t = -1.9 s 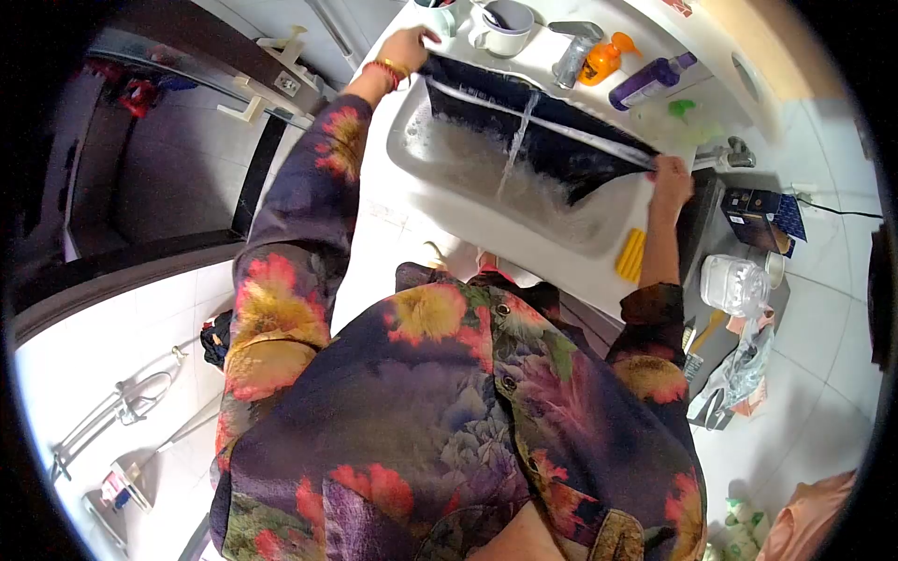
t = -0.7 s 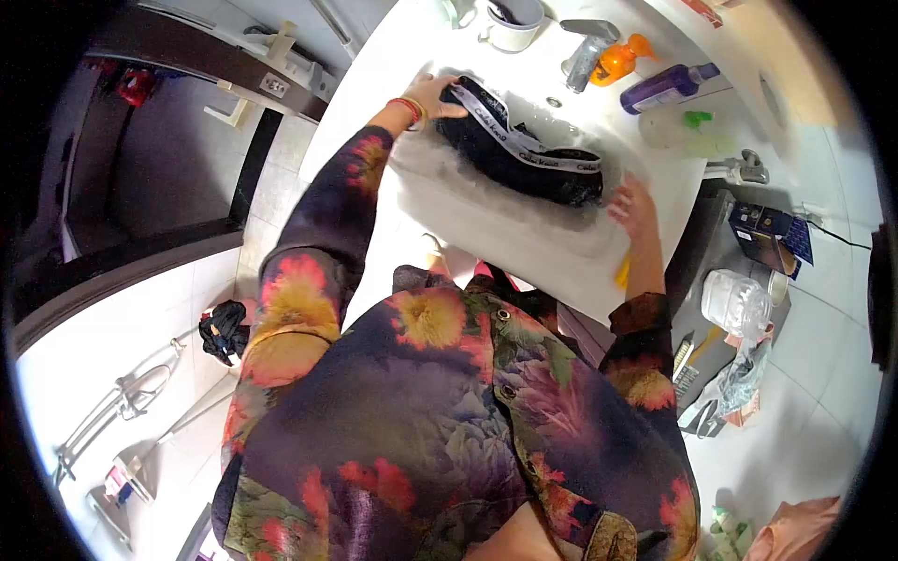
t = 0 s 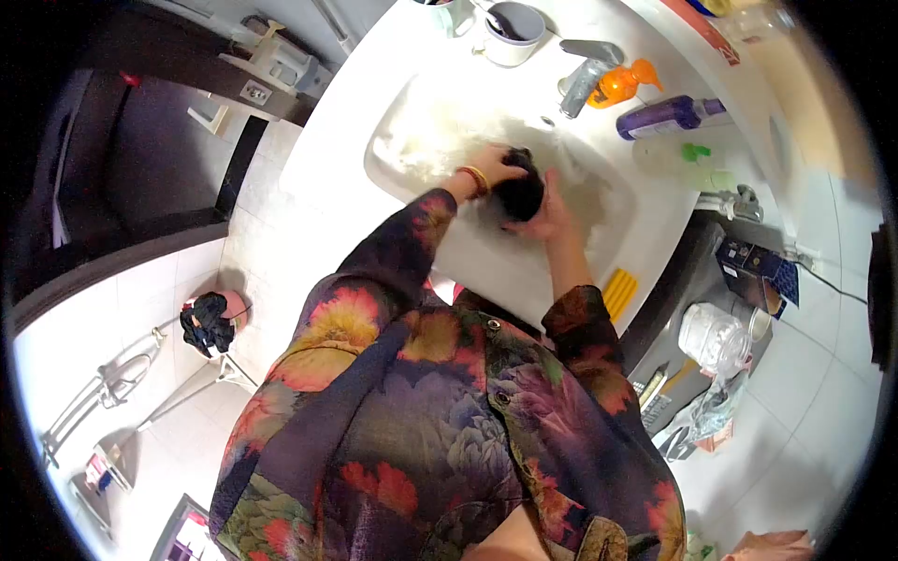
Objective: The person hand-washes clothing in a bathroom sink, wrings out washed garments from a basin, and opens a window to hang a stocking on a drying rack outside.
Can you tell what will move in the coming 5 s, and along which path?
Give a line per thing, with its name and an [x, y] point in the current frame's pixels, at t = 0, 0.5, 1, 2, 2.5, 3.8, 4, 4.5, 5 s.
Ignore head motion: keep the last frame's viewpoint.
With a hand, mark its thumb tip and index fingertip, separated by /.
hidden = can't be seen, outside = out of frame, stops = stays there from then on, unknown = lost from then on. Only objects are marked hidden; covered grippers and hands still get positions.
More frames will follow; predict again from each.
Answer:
navy underwear with white waistband: [519, 188] [523, 208] [519, 182] [513, 176] [545, 173] [449, 163] [453, 166] [451, 162] [536, 191]
left hand: [521, 173]/[511, 159] [540, 179]/[533, 169] [516, 172]/[502, 152] [480, 183]/[482, 159] [550, 211]/[547, 182] [416, 153]/[413, 151] [417, 155]/[417, 152] [424, 159]/[421, 147] [538, 219]/[550, 189]
right hand: [549, 172]/[521, 176] [541, 179]/[522, 171] [558, 173]/[532, 176] [553, 178]/[554, 186] [554, 171]/[537, 164] [496, 188]/[499, 187] [495, 200]/[497, 193] [495, 167]/[508, 164] [544, 155]/[515, 154]

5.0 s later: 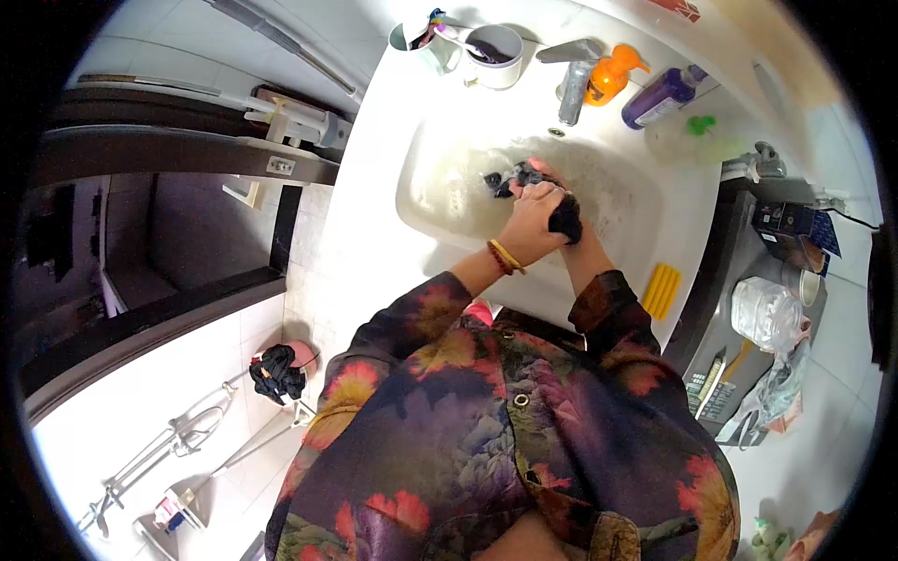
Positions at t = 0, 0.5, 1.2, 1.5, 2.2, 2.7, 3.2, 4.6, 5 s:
navy underwear with white waistband: [556, 205] [531, 195] [540, 216] [519, 198] [552, 218] [539, 219] [571, 257] [549, 234] [553, 203]
left hand: [562, 232]/[566, 201] [501, 199]/[497, 186] [535, 225]/[553, 204] [498, 167]/[520, 171] [578, 233]/[572, 218] [564, 201]/[568, 203] [596, 272]/[601, 262] [607, 211]/[571, 228] [567, 186]/[563, 211]
right hand: [556, 168]/[530, 174] [567, 186]/[573, 178] [552, 182]/[537, 187] [552, 199]/[527, 188] [553, 221]/[559, 199] [556, 233]/[557, 203] [590, 215]/[582, 214] [523, 284]/[532, 276] [515, 288]/[521, 279]

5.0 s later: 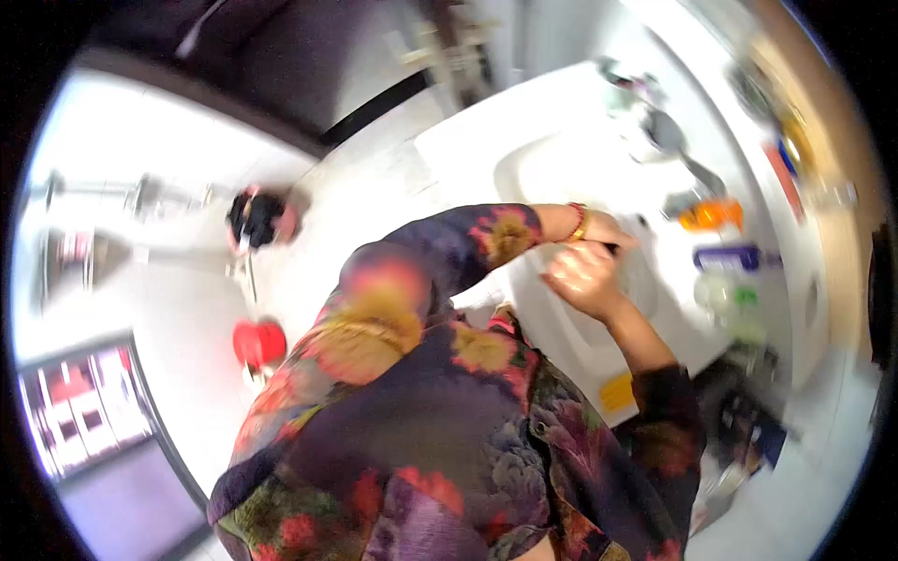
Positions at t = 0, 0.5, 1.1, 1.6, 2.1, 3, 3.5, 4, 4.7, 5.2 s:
navy underwear with white waistband: [612, 250] [382, 237] [198, 271] [258, 216] stops
small white stool: hidden hidden hidden [449, 301] [449, 301] [509, 299] [519, 308] [493, 299] [461, 289] [425, 273]
left hand: [633, 245]/[614, 262] [366, 235]/[383, 217] [189, 274]/[198, 271] [270, 293]/[277, 294] [318, 353]/[319, 355] [356, 379]/[358, 381] [361, 372]/[364, 375] [372, 374]/[375, 376] stops
right hand: [550, 276]/[561, 272] [418, 208]/[419, 210] [274, 254]/[277, 259] [348, 261]/[355, 264] [429, 280]/[437, 279] [516, 319]/[520, 316] [531, 330]/[536, 330] [506, 305]/[510, 304] [475, 287]/[481, 289] [402, 235]/[405, 234]

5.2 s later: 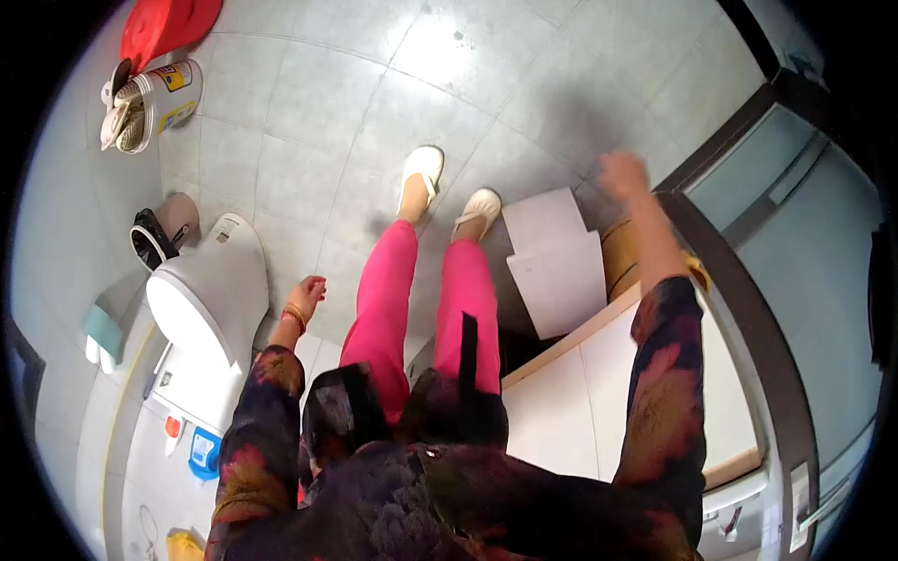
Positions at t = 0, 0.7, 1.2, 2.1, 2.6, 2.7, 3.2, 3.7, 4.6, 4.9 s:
small white stool: [556, 273] [555, 233] [540, 30] outside outside stops
left hand: [323, 283]/[326, 280] [326, 303]/[329, 300] [316, 286]/[320, 282] [214, 94]/[193, 69] unknown
right hand: [602, 177]/[601, 175] [554, 188]/[557, 173] [509, 21]/[513, 6] outside unknown

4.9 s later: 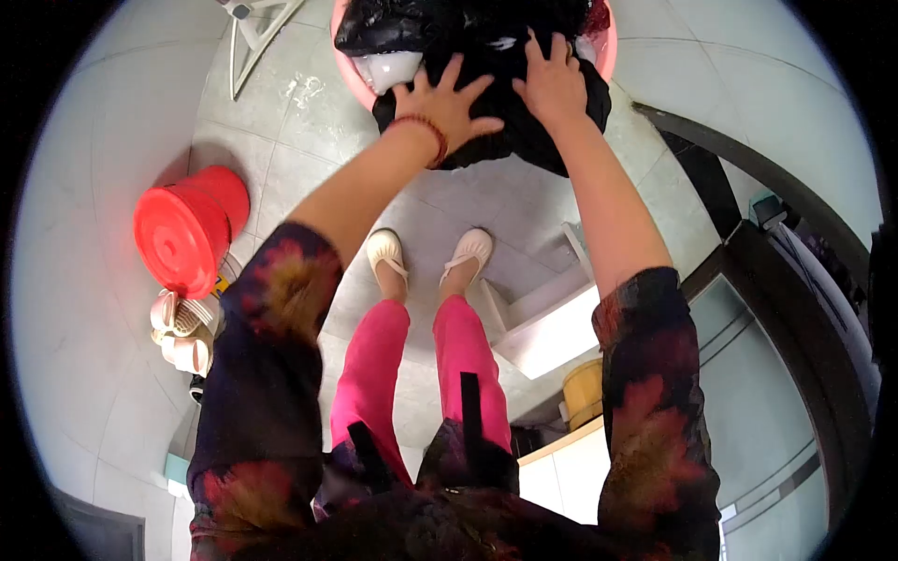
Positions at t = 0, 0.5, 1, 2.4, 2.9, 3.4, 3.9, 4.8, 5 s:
navy underwear with white waistband: [500, 53] [500, 53] [500, 53] [500, 53] [500, 53] [500, 53] [477, 37] [429, 18] outside
tan stocking: hidden hidden [583, 63] [599, 62] [550, 51] [541, 66] [533, 79] [616, 63] [665, 4]
large black garment: [498, 129] [489, 129] [470, 121] [473, 119] [434, 78] [462, 93] [476, 97] stops
small black sock: hidden hidden [632, 67] [616, 94] [578, 84] [556, 101] [538, 115] [644, 112] [742, 111]
left hand: [494, 128]/[490, 77] [489, 110]/[457, 81] [416, 43]/[416, 32] [503, 126]/[501, 80] [406, 25]/outside [434, 59]/[433, 47] [408, 75]/[414, 55] [396, 10]/outside outside
right hand: [520, 76]/[529, 31] [505, 72]/[515, 67] [659, 63]/[644, 53] [653, 72]/[637, 42] [621, 59]/[594, 24] [515, 74]/[515, 59] [550, 103]/[539, 87] [688, 99]/[678, 66] [793, 128]/[789, 76]

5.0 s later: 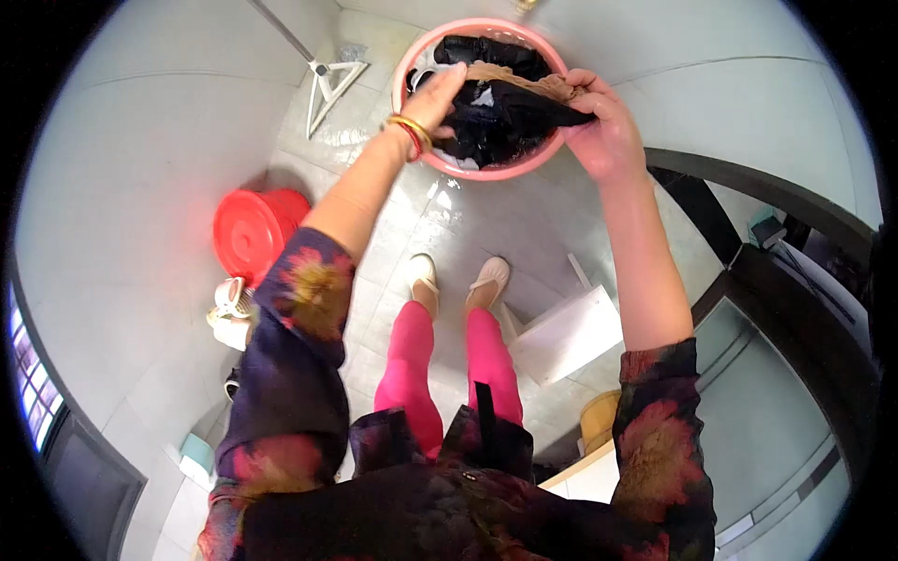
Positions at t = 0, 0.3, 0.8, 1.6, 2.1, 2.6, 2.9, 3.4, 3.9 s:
tan stocking: [522, 79] [524, 79] [524, 131] [533, 148] [520, 153] [556, 132] [529, 114] [517, 110] [498, 105]
large black garment: [484, 140] [484, 140] [459, 131] [482, 124] [478, 113] [478, 113] [481, 129] [476, 139] [467, 143]
small black sock: [544, 109] [531, 111] [500, 138] [526, 166] [514, 190] hidden hidden hidden hidden
left hand: [464, 69]/[457, 76] [480, 72]/[510, 87] [469, 129]/[470, 96] [454, 106]/[458, 90] [521, 168]/[524, 139] [449, 115]/[471, 95] [474, 153]/[490, 114] [449, 127]/[452, 115] [482, 119]/[493, 101]
right hand: [579, 102]/[568, 81] [571, 105]/[564, 85] [535, 137]/[533, 126] [540, 177]/[543, 156] [525, 174]/[518, 173] [549, 138]/[550, 129] [516, 127]/[516, 115] [500, 137]/[497, 134] [517, 116]/[500, 102]

